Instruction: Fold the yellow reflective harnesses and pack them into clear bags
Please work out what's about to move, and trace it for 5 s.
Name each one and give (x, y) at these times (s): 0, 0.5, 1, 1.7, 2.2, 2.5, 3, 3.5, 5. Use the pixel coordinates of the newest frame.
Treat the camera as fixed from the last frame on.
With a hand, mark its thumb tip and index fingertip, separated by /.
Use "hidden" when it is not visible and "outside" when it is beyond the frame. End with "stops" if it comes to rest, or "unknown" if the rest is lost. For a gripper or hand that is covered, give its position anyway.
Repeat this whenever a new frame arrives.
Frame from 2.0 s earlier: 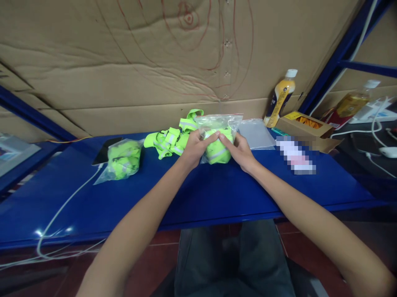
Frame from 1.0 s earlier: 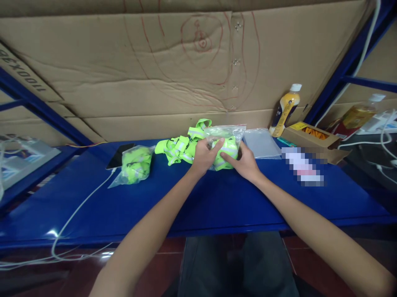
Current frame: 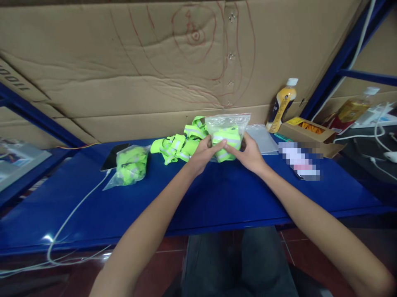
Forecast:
clear bag with folded yellow harness: (226, 139) (218, 139) (225, 145) (228, 142) (251, 135) (247, 141) (256, 137) (265, 133) (265, 133)
stack of empty clear bags: (263, 139) (255, 137) (256, 131) (260, 120) (261, 106) (250, 122) (255, 122) (250, 126) (242, 123)
single clear zip bag: hidden hidden hidden hidden hidden hidden hidden (239, 136) (217, 158)
left hand: (229, 140)/(225, 136) (221, 134)/(218, 137) (227, 140)/(223, 141) (235, 146)/(221, 136) (249, 126)/(244, 133) (245, 137)/(245, 137) (243, 138)/(245, 138) (236, 138)/(236, 147) (226, 152)/(222, 157)
right hand: (222, 147)/(227, 133) (248, 154)/(253, 151) (266, 131)/(265, 131) (270, 134)/(267, 128) (271, 131)/(270, 110) (252, 139)/(249, 126) (250, 143)/(252, 130) (241, 150)/(239, 141) (235, 146)/(237, 146)

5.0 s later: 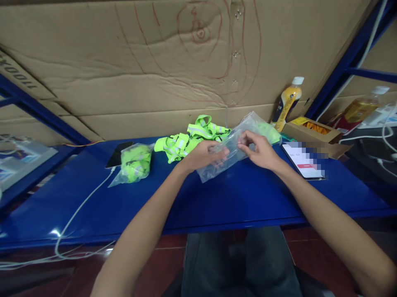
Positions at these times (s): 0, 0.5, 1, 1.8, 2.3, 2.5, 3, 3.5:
single clear zip bag: (222, 157) (241, 147) (255, 156) stops
yellow reflective harness with black buckle: (207, 130) (207, 130) (204, 128) (235, 97) (209, 96) (206, 98) (219, 100) (220, 103)
left hand: (230, 151)/(226, 156) (206, 137)/(206, 142) (207, 138)/(207, 143) (232, 96)/(226, 80) (202, 78)/(199, 79) (193, 82)/(190, 79) (221, 98)/(219, 82) (226, 103)/(220, 89)
right hand: (239, 145)/(241, 146) (244, 130)/(248, 124) (222, 131)/(222, 127) (264, 32)/(257, 46) (206, 103)/(213, 65) (210, 104)/(211, 76) (220, 100)/(221, 75) (219, 104)/(215, 76)

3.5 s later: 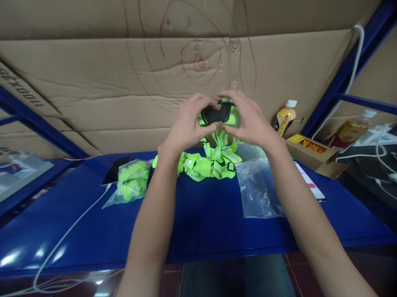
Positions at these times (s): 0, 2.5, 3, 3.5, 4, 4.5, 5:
yellow reflective harness with black buckle: (218, 129) hidden hidden (198, 169) (219, 162) (221, 162) (225, 163)

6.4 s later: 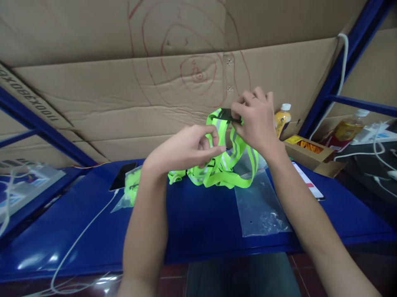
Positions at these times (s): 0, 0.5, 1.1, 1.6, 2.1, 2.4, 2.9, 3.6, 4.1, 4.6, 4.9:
yellow reflective harness with black buckle: (226, 150) (219, 145) (222, 152) (218, 144) (221, 144) (210, 141) (224, 149) (223, 155) (215, 161) (214, 144) (214, 134)
left hand: (227, 150)/(215, 151) (222, 116)/(214, 123) (221, 123)/(219, 140) (222, 135)/(209, 127) (219, 134)/(212, 136) (214, 132)/(208, 135) (234, 142)/(227, 125) (232, 154)/(228, 143) (219, 154)/(208, 154) unknown
right hand: (233, 115)/(232, 118) (217, 121)/(215, 115) (227, 131)/(222, 132) (223, 135)/(217, 119) (226, 131)/(225, 127) (220, 127)/(209, 125) (226, 151)/(237, 146) (219, 154)/(225, 148) (218, 164)/(233, 154) (216, 130)/(222, 133) (221, 146)/(220, 124)

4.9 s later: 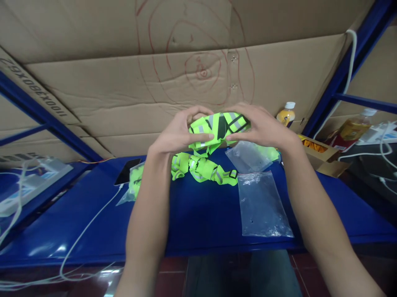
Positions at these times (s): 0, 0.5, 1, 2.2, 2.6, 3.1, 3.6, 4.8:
yellow reflective harness with black buckle: (217, 131) (220, 143) (225, 131) (222, 166) (218, 161) (225, 162) (222, 165) (227, 173)
left hand: (218, 141)/(215, 118) (221, 140)/(224, 129) (227, 128)/(224, 109) (226, 166)/(224, 153) (225, 169)/(219, 157) (218, 171)/(229, 165) (231, 176)/(226, 151) (234, 172)/(223, 165)
right hand: (223, 142)/(223, 121) (219, 149)/(225, 133) (231, 129)/(231, 127) (236, 166)/(225, 156) (232, 163)/(217, 148) (232, 171)/(222, 156) (237, 164)/(222, 162) (223, 162)/(222, 154)

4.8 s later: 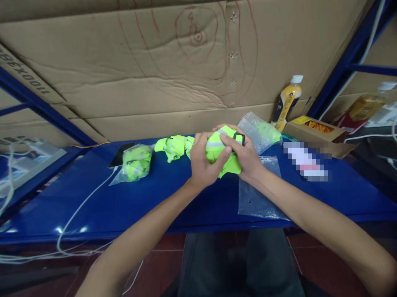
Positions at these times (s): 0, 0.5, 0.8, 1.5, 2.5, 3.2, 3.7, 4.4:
single clear zip bag: (261, 190) (261, 190) (261, 190) (261, 190) (261, 190) (236, 168) (222, 147) (215, 147)
yellow reflective harness with black buckle: (223, 149) (224, 150) (224, 151) (225, 146) (229, 139) (271, 112) (258, 119) (237, 132)
left hand: (231, 147)/(219, 141) (223, 153)/(217, 119) (218, 147)/(217, 118) (237, 155)/(215, 132) (218, 149)/(215, 121) (223, 157)/(226, 159) (214, 139)/(213, 132) (235, 157)/(215, 133)
right hand: (218, 134)/(219, 129) (216, 142)/(213, 127) (213, 144)/(213, 132) (222, 133)/(225, 129) (214, 144)/(224, 133) (258, 112)/(268, 104) (245, 120)/(257, 109) (224, 138)/(240, 117)

